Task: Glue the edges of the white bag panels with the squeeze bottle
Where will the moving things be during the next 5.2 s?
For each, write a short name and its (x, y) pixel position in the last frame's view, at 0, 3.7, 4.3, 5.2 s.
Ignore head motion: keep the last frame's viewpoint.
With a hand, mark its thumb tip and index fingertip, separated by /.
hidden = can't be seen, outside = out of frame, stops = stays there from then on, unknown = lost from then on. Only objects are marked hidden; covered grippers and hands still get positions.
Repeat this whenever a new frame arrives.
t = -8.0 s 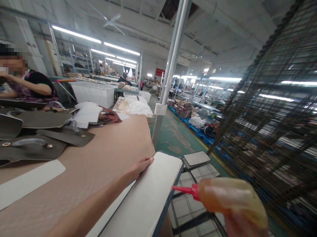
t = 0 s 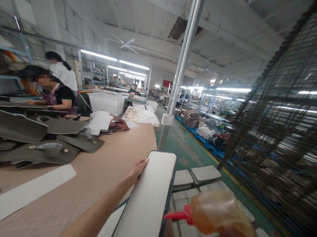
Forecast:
amber glue squeeze bottle with red nozzle: (215, 212) outside (262, 229) outside
wide white panel with dark edging: hidden (158, 215) (155, 234) (148, 230)
left hand: (152, 159)/(149, 165) (174, 204)/(182, 198) (175, 231)/(187, 217) (168, 217)/(177, 207)
right hand: (225, 215)/(221, 191) outside outside/(271, 207) outside/(284, 224)

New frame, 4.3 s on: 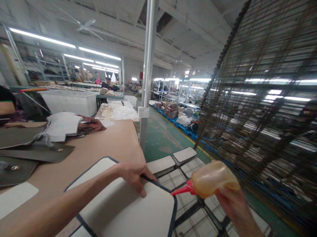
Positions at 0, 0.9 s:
amber glue squeeze bottle with red nozzle: (211, 180) (214, 187)
left hand: (146, 203)/(159, 190) (141, 195)/(152, 185)
right hand: (218, 182)/(217, 164) (222, 190)/(223, 172)

